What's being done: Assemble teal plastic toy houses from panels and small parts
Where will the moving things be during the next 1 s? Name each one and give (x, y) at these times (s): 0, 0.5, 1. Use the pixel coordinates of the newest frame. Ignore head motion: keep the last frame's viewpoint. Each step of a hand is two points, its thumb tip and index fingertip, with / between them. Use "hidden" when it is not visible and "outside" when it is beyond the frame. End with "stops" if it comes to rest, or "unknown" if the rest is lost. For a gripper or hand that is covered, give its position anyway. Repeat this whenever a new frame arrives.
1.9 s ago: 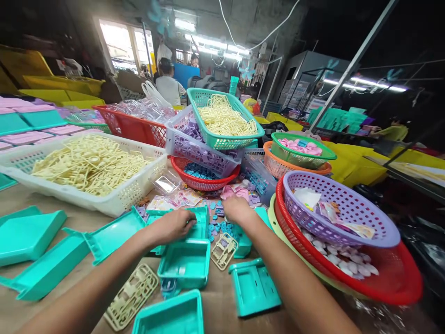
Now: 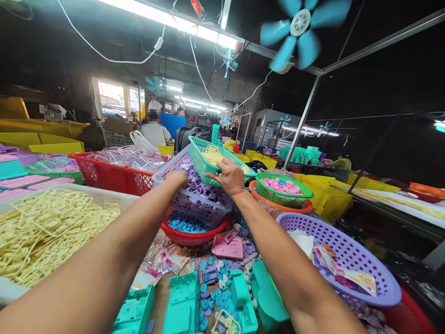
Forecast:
teal basket of yellow plastic parts: (220, 161) (257, 150) (247, 162)
handful of small purple parts: hidden (214, 193) (222, 273)
right hand: (205, 172)/(217, 172) (246, 163)/(257, 164) (243, 172)/(254, 171)

